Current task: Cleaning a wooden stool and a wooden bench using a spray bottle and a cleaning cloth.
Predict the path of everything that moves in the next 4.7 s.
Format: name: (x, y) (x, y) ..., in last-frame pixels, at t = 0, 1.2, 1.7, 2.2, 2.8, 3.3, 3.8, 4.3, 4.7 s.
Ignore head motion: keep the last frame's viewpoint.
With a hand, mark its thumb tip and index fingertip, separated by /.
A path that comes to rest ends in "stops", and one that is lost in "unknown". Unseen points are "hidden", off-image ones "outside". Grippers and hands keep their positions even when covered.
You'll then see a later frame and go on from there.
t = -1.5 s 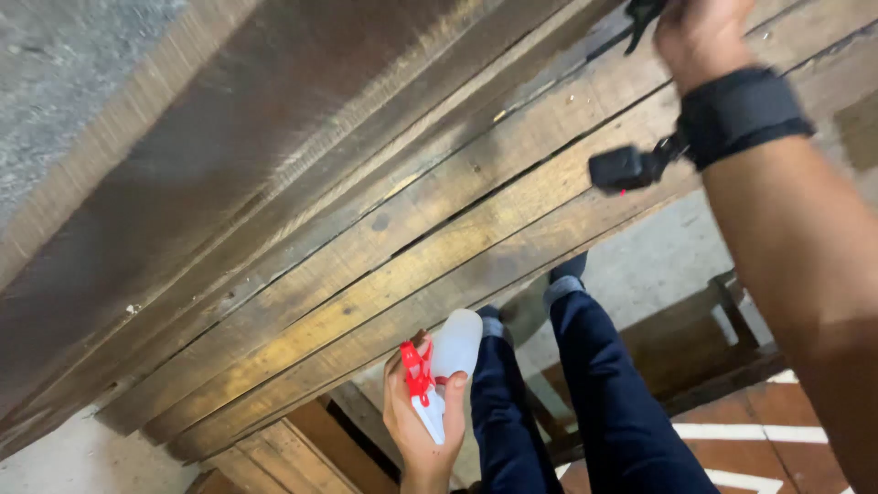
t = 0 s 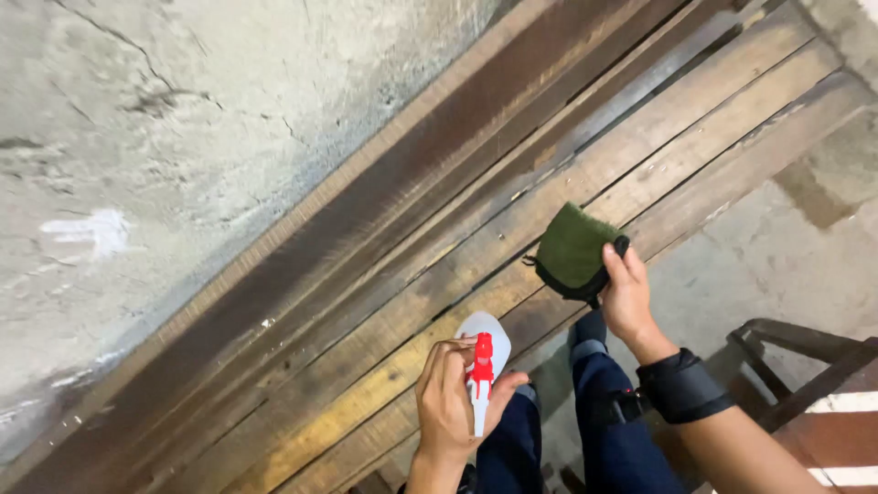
white spray bottle with red nozzle: (481, 358) (453, 401) (458, 401) (460, 373) (467, 355) (470, 358) (477, 361) (480, 372) (460, 377)
green cleaning cloth with black trim: (576, 252) (512, 69) (440, 147) (430, 167) (421, 184) (523, 101) outside (605, 31) (431, 185)
left hand: (530, 372)/(480, 343) (488, 416)/(446, 382) (489, 409)/(446, 378) (492, 385)/(452, 359) (501, 366)/(453, 344) (501, 364)/(458, 341) (510, 366)/(465, 342) (513, 382)/(468, 358) (493, 389)/(449, 359)
right hand: (612, 246)/(598, 235) (471, 154)/(482, 83) (469, 183)/(467, 183) unknown

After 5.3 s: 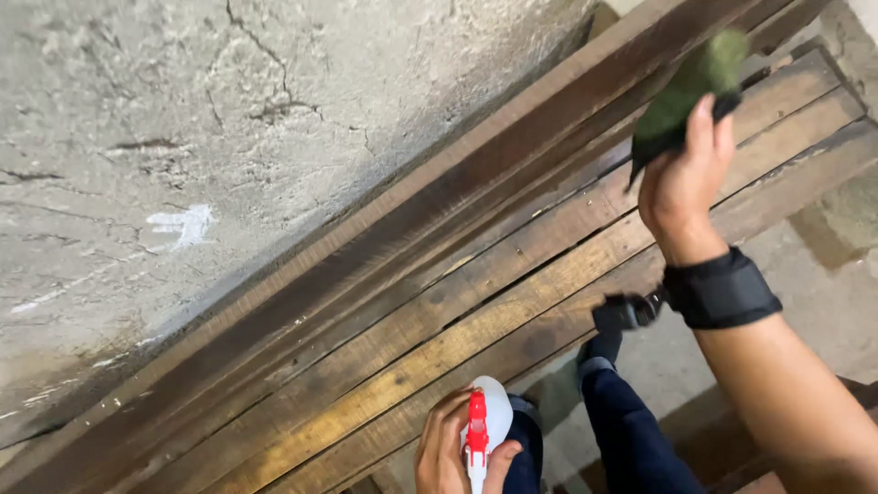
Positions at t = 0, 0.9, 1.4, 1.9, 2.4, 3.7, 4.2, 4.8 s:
white spray bottle with red nozzle: (484, 419) (426, 436) (467, 412) (571, 365) (575, 361) (538, 370) (521, 408) outside
green cleaning cloth with black trim: (689, 99) (452, 293) (598, 328) (627, 325) (668, 310) (648, 314) (684, 255) (644, 108)
left hand: (520, 442)/(475, 397) (457, 446)/(417, 415) (489, 411)/(460, 406) (597, 356)/(561, 359) (600, 348)/(568, 343) (572, 358)/(526, 362) (536, 400)/(486, 394) outside/(428, 475)
right hand: (700, 110)/(692, 87) (483, 329)/(458, 297) (616, 356)/(606, 326) (647, 338)/(636, 311) (688, 321)/(678, 301) (669, 321)/(657, 302) (725, 249)/(714, 234) (639, 112)/(646, 84)

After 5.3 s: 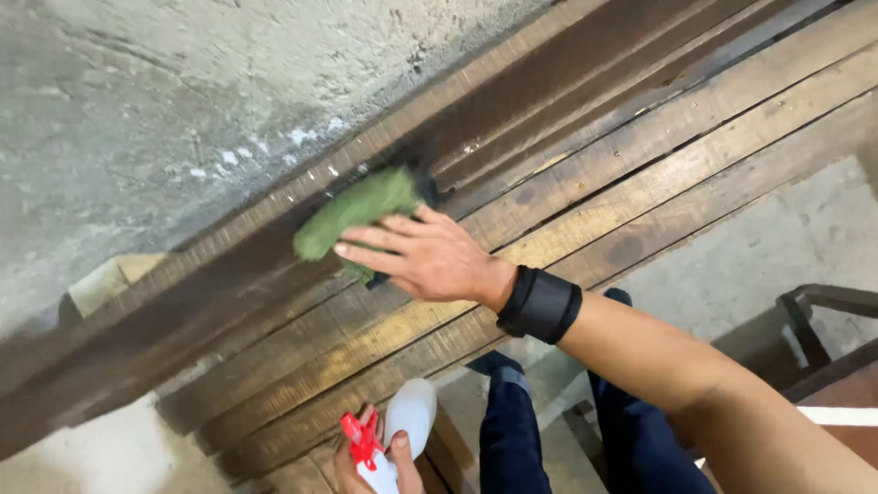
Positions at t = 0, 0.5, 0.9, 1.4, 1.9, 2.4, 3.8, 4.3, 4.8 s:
white spray bottle with red nozzle: (392, 434) (392, 412) (454, 377) (520, 334) (462, 376) (386, 424) (550, 298) (609, 233) (596, 222)
green cleaning cloth with black trim: (362, 215) (554, 88) (726, 21) outside (666, 74) (426, 195) (651, 236) (659, 223) (749, 104)
left hand: (401, 423)/(368, 406) (399, 412)/(365, 390) (466, 376)/(425, 356) (528, 331)/(481, 317) (467, 378)/(428, 362) (389, 427)/(360, 406) (573, 298)/(543, 279) (634, 233)/(601, 224) (622, 219)/(591, 215)
right hand: (399, 261)/(352, 230) (568, 144)/(566, 137) (766, 48)/(755, 33) (797, 10)/outside (631, 111)/(655, 72) (417, 244)/(408, 216) (673, 232)/(678, 206) (677, 227)/(674, 209) (776, 98)/(781, 81)

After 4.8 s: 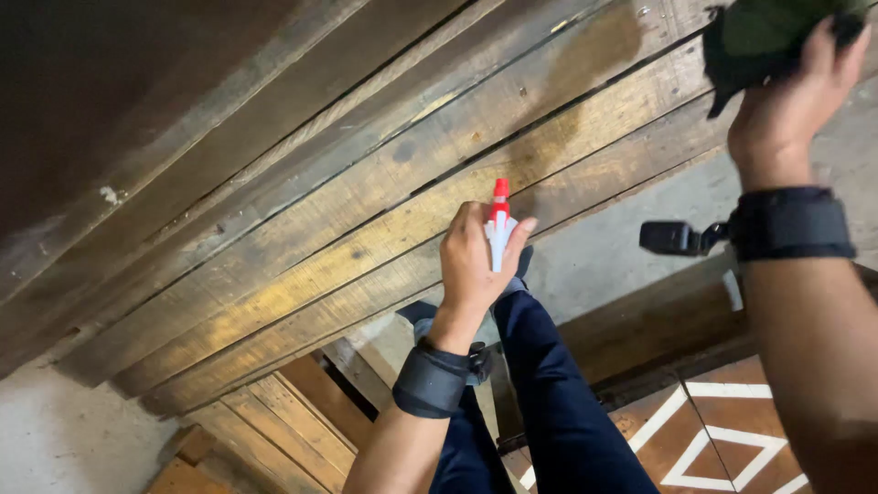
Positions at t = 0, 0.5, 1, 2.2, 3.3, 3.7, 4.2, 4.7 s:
white spray bottle with red nozzle: (499, 229) (412, 300) (334, 361) (261, 377) (372, 327) (385, 329) (318, 375) (213, 402)
green cleaning cloth with black trim: (771, 38) (635, 44) (502, 50) (222, 213) outside outside (451, 54) (280, 195)
left hand: (534, 228)/(495, 219) (430, 286)/(403, 276) (343, 352)/(322, 343) (268, 370)/(250, 360) (380, 320)/(359, 306) (392, 322)/(370, 309) (325, 364)/(306, 355) (223, 391)/(196, 377)

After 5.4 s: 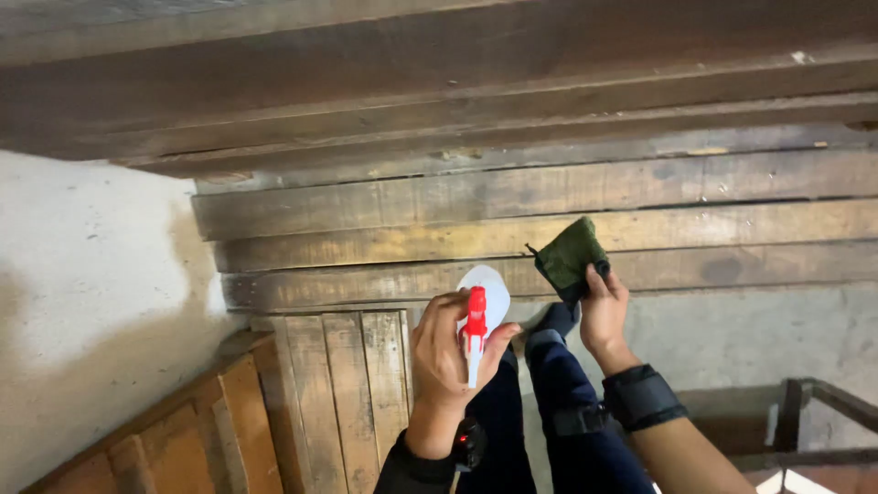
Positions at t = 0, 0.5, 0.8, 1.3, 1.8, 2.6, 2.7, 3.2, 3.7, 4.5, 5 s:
white spray bottle with red nozzle: (479, 310) (600, 307) (585, 324) (439, 350) (351, 350) (400, 350) (416, 346) (506, 344) (458, 352) (374, 294) (398, 270)
green cleaning cloth with black trim: (571, 258) (678, 250) outside (668, 38) (363, 109) (673, 86) (744, 95) (845, 107) (627, 96) (490, 217) (512, 248)
left hand: (523, 323)/(476, 293) (655, 344)/(593, 285) (637, 351)/(577, 297) (473, 356)/(427, 323) (377, 357)/(341, 324) (418, 357)/(390, 323) (435, 355)/(406, 321) (528, 355)/(495, 322) (479, 362)/(440, 331) (401, 295)/(361, 266) (441, 285)/(398, 254)
right hand: (592, 267)/(584, 258) (714, 252)/(704, 242) outside (573, 99)/(627, 39) (373, 189)/(352, 152) (716, 130)/(707, 112) (776, 129)/(762, 108) (844, 109)/outside (579, 128)/(639, 94) (529, 209)/(520, 204) (547, 240)/(538, 227)

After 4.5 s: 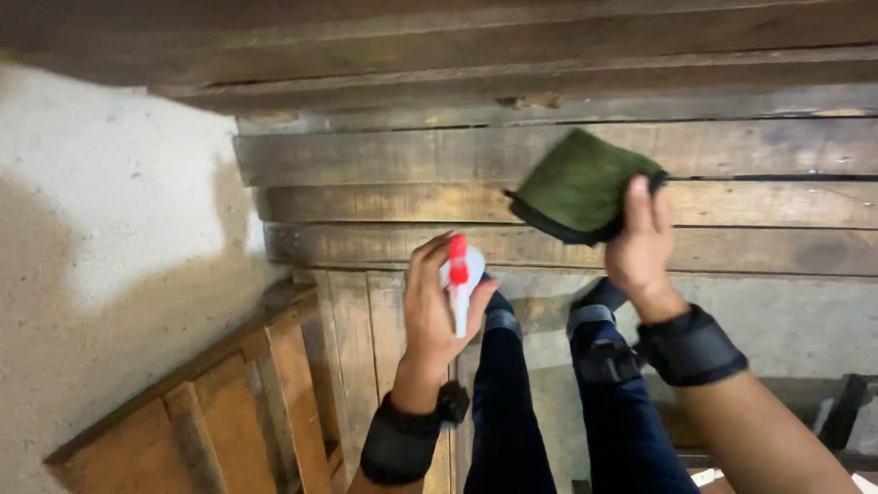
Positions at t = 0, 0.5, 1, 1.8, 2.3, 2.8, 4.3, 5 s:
white spray bottle with red nozzle: (461, 273) (502, 252) (529, 260) (578, 274) (599, 308) (508, 331) (466, 329) (518, 327)
green cleaning cloth with black trim: (582, 188) (601, 225) (620, 208) (596, 207) (604, 204) outside (819, 16) (764, 40)
left hand: (491, 276)/(449, 240) (556, 274)/(504, 232) (571, 271)/(535, 233) (591, 271)/(586, 236) (608, 316)/(608, 268) (528, 326)/(523, 298) (488, 329)/(480, 302) (535, 330)/(522, 313)
right hand: (636, 182)/(620, 175) (649, 220)/(636, 203) (638, 219)/(646, 191) (634, 232)/(637, 217) (651, 210)/(627, 183) outside (852, 57)/(833, 47) (752, 62)/(807, 16)

